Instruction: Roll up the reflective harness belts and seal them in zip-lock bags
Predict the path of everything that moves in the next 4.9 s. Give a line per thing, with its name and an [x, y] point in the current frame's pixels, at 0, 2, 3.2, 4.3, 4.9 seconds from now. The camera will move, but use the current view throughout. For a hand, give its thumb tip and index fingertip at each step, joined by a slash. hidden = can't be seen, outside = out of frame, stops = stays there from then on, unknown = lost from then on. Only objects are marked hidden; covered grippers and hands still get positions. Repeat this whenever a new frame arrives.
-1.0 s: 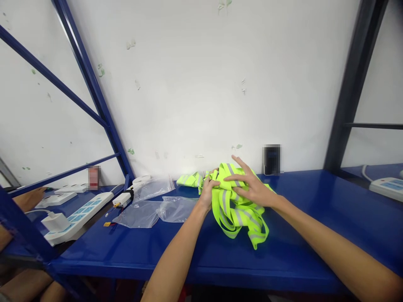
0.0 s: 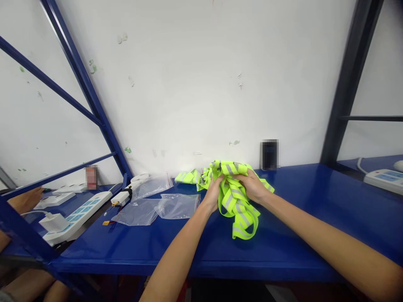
neon yellow reflective harness belt: [236, 195] [219, 194] [225, 188] [226, 194] [231, 209]
left hand: [225, 175]/[225, 170] [210, 181]/[223, 188] [212, 181]/[213, 176] [221, 206]/[225, 195] [226, 190]/[233, 183]
right hand: [231, 175]/[228, 166] [229, 196]/[225, 193] [235, 184]/[227, 175] [237, 198]/[226, 183] [236, 201]/[227, 187]

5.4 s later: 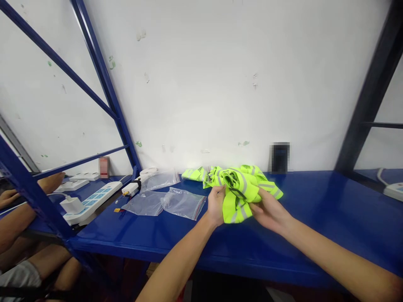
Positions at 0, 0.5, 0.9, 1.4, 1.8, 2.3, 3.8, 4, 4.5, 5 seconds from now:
neon yellow reflective harness belt: [239, 196] [233, 185] [237, 181] [239, 183] [243, 206] [238, 194] [237, 197] [238, 196] [230, 201] [232, 197]
clear zip-lock bag: [184, 203] [184, 203] [184, 203] [184, 203] [184, 203] [184, 203] [184, 203] [184, 203] [189, 203] [202, 194]
left hand: [224, 185]/[237, 182] [241, 194]/[237, 190] [239, 192]/[235, 188] [238, 199]/[237, 195] [248, 217]/[245, 197] [243, 202]/[232, 180] [224, 190]/[229, 189] [225, 191]/[230, 189] [194, 224]/[201, 191] [213, 213]/[214, 183]

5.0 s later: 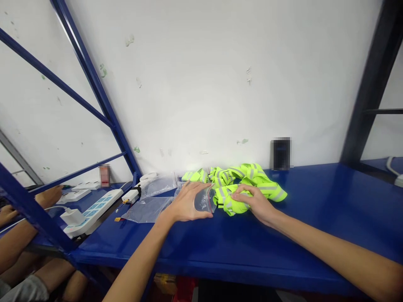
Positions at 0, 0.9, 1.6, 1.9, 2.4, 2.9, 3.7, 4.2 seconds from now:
neon yellow reflective harness belt: [232, 200] [234, 200] [235, 197] [233, 195] [233, 199] [233, 194] [216, 205] [206, 211]
clear zip-lock bag: [199, 200] [202, 204] [200, 200] [201, 201] [201, 202] [202, 200] [200, 204] [210, 211]
left hand: [212, 218]/[212, 186] [231, 226]/[222, 185] [227, 216]/[224, 185] [227, 214]/[224, 181] [235, 216]/[227, 184] [234, 210]/[231, 183] [226, 221]/[222, 196] [220, 188]/[224, 182]
right hand: [231, 196]/[236, 197] [231, 201]/[235, 201] [232, 193]/[236, 194] [232, 197]/[235, 196] [229, 197]/[230, 195] [236, 190]/[235, 182] [234, 230]/[217, 207] [227, 204]/[227, 213]

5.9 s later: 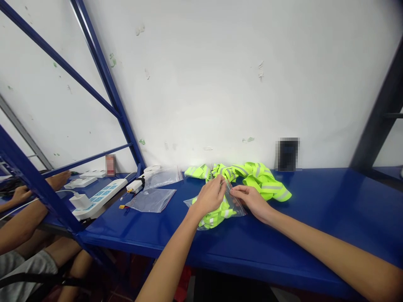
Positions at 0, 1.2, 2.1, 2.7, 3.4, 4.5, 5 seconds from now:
neon yellow reflective harness belt: [213, 212] [215, 212] [214, 211] [211, 211] [211, 215] [195, 166] [188, 174]
clear zip-lock bag: [215, 210] [217, 209] [216, 209] [214, 208] [213, 213] [199, 164] [192, 172]
neon yellow reflective harness belt with black buckle: [225, 173] [225, 173] [225, 173] [225, 173] [225, 173] [225, 173] [216, 179]
left hand: [226, 183]/[226, 187] [227, 185]/[227, 188] [226, 189]/[228, 191] [229, 191]/[229, 193] [231, 194]/[230, 195] [166, 166]/[169, 163] [204, 181]/[209, 180]
right hand: [229, 191]/[231, 195] [230, 190]/[228, 196] [231, 195]/[232, 199] [232, 195]/[229, 191] [236, 198]/[233, 201] [213, 153]/[213, 159] [227, 183]/[217, 166]

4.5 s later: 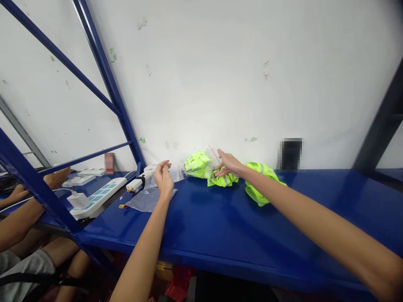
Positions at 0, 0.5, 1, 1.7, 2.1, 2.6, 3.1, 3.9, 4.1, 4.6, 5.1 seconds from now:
neon yellow reflective harness belt: [198, 165] [190, 173] [202, 174] [225, 169] [224, 164] stops
clear zip-lock bag: [201, 164] [194, 171] [203, 173] [226, 169] [225, 164] stops
neon yellow reflective harness belt with black buckle: [222, 178] [220, 179] [221, 209] [227, 200] [229, 210] [232, 227] [231, 221] [226, 225] [228, 222] [229, 223] [226, 227]
left hand: [168, 165]/[171, 162] [207, 181]/[212, 180] [198, 182]/[199, 166] [224, 165]/[226, 159] [229, 211]/[233, 172] [216, 175]/[217, 179] [217, 180]/[214, 169] [221, 182]/[216, 183] [212, 180]/[208, 178] [213, 175]/[207, 166] [198, 176]/[200, 165]
right hand: [217, 152]/[216, 159] [230, 183]/[219, 166] [234, 223]/[219, 191] [242, 188]/[239, 184] [242, 186]/[239, 181] [240, 194]/[239, 171] [242, 188]/[238, 172] [234, 215]/[221, 206] [234, 203]/[233, 204] [234, 198]/[226, 180] [245, 184]/[234, 186]

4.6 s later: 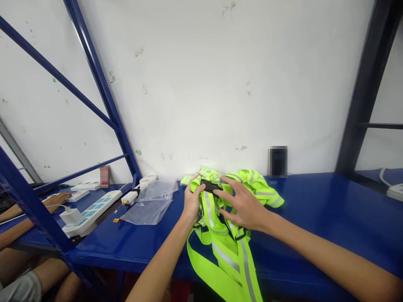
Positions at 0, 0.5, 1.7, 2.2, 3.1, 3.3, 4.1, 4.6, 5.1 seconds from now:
neon yellow reflective harness belt with black buckle: [220, 231] [218, 235] [232, 230] [235, 234] [236, 233] [236, 231] [238, 231] [233, 233] [235, 236]
left hand: [205, 184]/[200, 176] [190, 186]/[194, 175] unknown
right hand: [225, 205]/[216, 189] [235, 191]/[226, 194] [224, 173]/[222, 172] [231, 170]/[230, 181] [222, 192]/[219, 183] [228, 185]/[225, 179] [227, 185]/[223, 175] [227, 192]/[225, 176] [229, 180]/[222, 182]

